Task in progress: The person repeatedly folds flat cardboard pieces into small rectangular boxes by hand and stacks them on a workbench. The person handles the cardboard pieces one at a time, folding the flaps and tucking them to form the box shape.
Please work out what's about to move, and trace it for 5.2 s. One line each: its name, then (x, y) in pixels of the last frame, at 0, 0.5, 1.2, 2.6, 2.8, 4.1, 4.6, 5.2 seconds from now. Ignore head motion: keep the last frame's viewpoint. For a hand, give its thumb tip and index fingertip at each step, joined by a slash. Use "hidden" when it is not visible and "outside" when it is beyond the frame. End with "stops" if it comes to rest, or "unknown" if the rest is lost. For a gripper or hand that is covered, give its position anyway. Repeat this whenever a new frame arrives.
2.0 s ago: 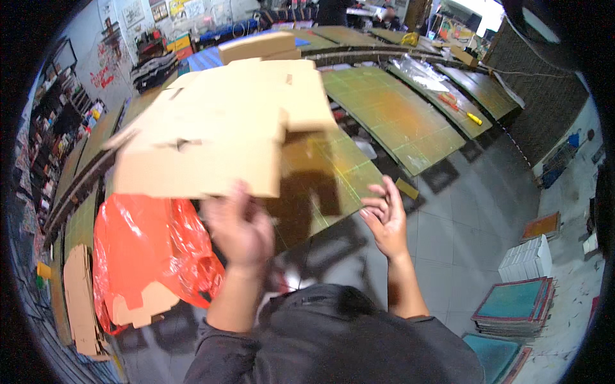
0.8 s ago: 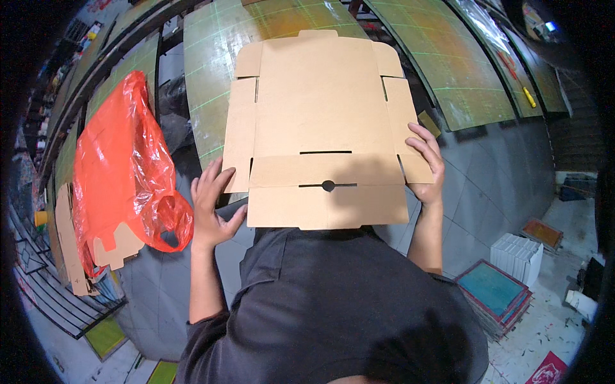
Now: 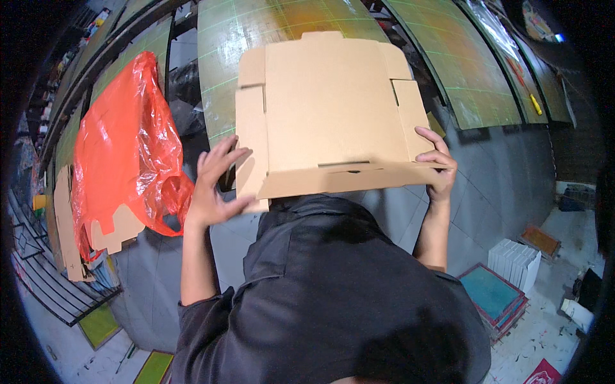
brown folding cardboard box: (327, 120) (324, 120) (337, 115) (341, 123) (341, 125) (338, 120) (339, 95) (329, 87)
left hand: (254, 201)/(244, 153) (227, 168)/(216, 162) (262, 153)/(267, 141) (260, 167)/(283, 137) (258, 180)/(287, 134) (282, 177)/(287, 132) (284, 140)/(240, 109) (289, 137)/(277, 109)
right hand: (420, 169)/(417, 159) (405, 174)/(406, 158) (410, 169)/(418, 156) (414, 172)/(406, 154) (417, 172)/(405, 153) (408, 154)/(405, 141) (428, 180)/(436, 123) (390, 141)/(397, 124)

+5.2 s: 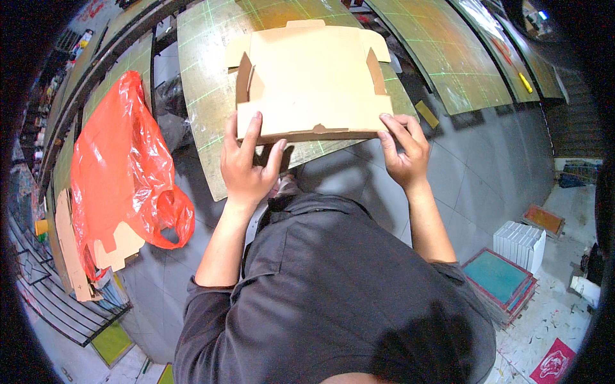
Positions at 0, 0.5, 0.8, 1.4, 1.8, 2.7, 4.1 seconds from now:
brown folding cardboard box: (309, 86) (312, 84) (314, 82) (307, 92) (303, 104) (303, 107) (309, 121)
left hand: (275, 141)/(259, 114) (276, 139)/(289, 116) (267, 148)/(280, 130) (290, 156)/(288, 151) (230, 99)/(236, 104) (225, 110)/(234, 98) (223, 117)/(231, 99)
right hand: (377, 134)/(382, 116) (367, 139)/(374, 105) (371, 133)/(384, 82) (349, 152)/(343, 141) (369, 89)/(366, 94) (379, 94)/(370, 92) (396, 90)/(380, 70)

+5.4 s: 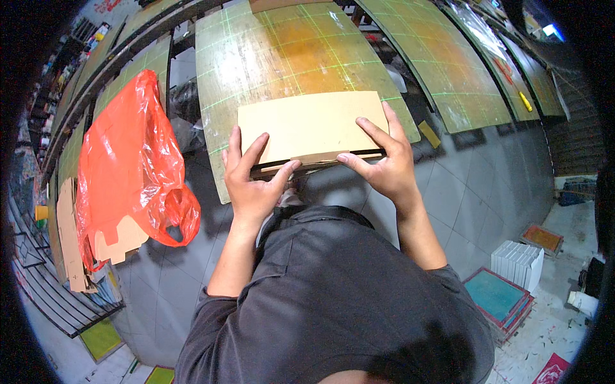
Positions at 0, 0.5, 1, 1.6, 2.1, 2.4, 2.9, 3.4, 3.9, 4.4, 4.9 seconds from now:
brown folding cardboard box: (312, 130) (308, 127) (308, 110) outside outside stops
left hand: (294, 166)/(265, 136) (296, 175)/(295, 165) (284, 159)/(231, 132) outside outside outside outside outside (69, 200)/(60, 199) (77, 273)/(79, 269) unknown
right hand: (343, 158)/(361, 121) (345, 169)/(350, 143) (345, 148)/(365, 116) outside outside outside outside (313, 32)/(324, 18) (353, 103)/(354, 78) (214, 139)/(223, 103) (139, 196)/(140, 155)

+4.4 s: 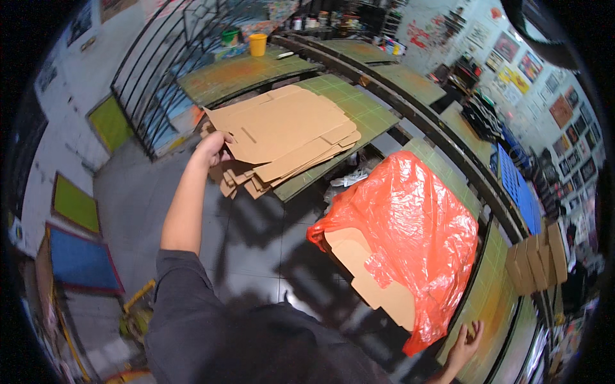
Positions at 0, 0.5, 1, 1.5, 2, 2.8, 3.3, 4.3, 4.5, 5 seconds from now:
brown folding cardboard box: (277, 123) (442, 73) (502, 320) (465, 350) (468, 348) (457, 356) stops
left hand: (231, 137)/(234, 138) (434, 52)/(450, 55) (488, 358)/(494, 342) outside (436, 340)/(445, 335) (448, 346)/(453, 346) (447, 348)/(452, 349) (441, 346)/(452, 350) (437, 344)/(456, 349) (434, 353)/(462, 349)
right hand: (464, 327)/(480, 320) (464, 330)/(484, 321) (479, 364)/(504, 371) outside outside outside outside outside outside outside/(464, 383)

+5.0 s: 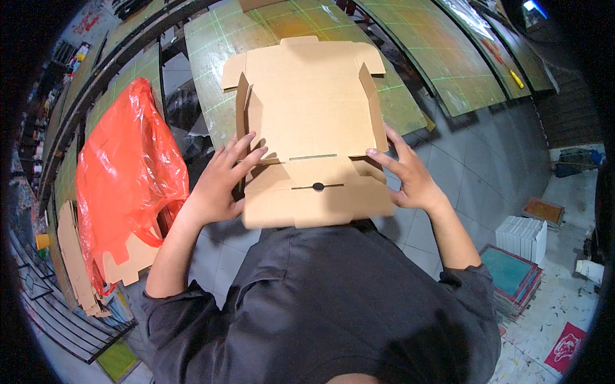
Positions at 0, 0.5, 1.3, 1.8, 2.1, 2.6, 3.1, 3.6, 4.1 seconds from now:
brown folding cardboard box: (309, 132) (306, 99) (300, 93) (295, 107) (297, 112) (300, 120) (309, 135) (307, 125) (301, 123)
left hand: (250, 194)/(266, 147) (255, 149)/(221, 123) (273, 158)/(277, 145) (278, 160)/(273, 145) (228, 113)/(240, 114) (224, 116)/(237, 116) (183, 127)/(229, 108) (220, 120)/(228, 99) (272, 154)/(236, 121)
right hand: (380, 183)/(366, 148) (363, 148)/(402, 114) (354, 148)/(348, 135) (359, 153)/(356, 133) (357, 104)/(359, 95) (362, 103)/(354, 102) (426, 95)/(368, 82) (381, 96)/(367, 79) (355, 132)/(364, 107)

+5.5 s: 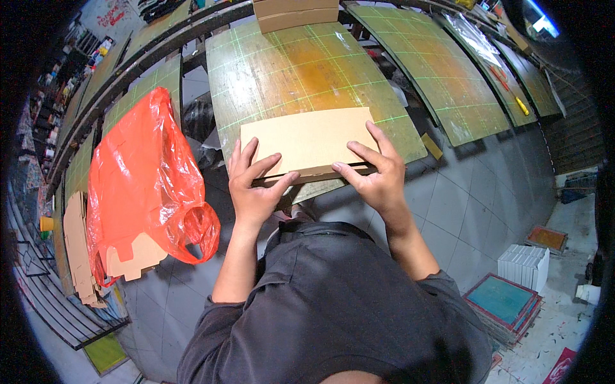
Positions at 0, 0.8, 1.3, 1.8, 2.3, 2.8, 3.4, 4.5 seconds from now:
brown folding cardboard box: (307, 144) outside outside outside outside outside outside hidden
brown folding cardboard box: (78, 248) (78, 248) (78, 248) (78, 248) (78, 248) (74, 251) (132, 252) (313, 176)
left hand: (292, 176)/(276, 156) outside outside (120, 224)/(104, 221) (103, 299)/(93, 295) (80, 277)/(76, 273) (137, 338)/(132, 334) (240, 251)/(247, 218)
right hand: (340, 167)/(353, 144) outside outside (337, 128)/(340, 102) (275, 192)/(288, 170) (211, 285)/(215, 270) (173, 327)/(150, 284) (377, 184)/(403, 167)

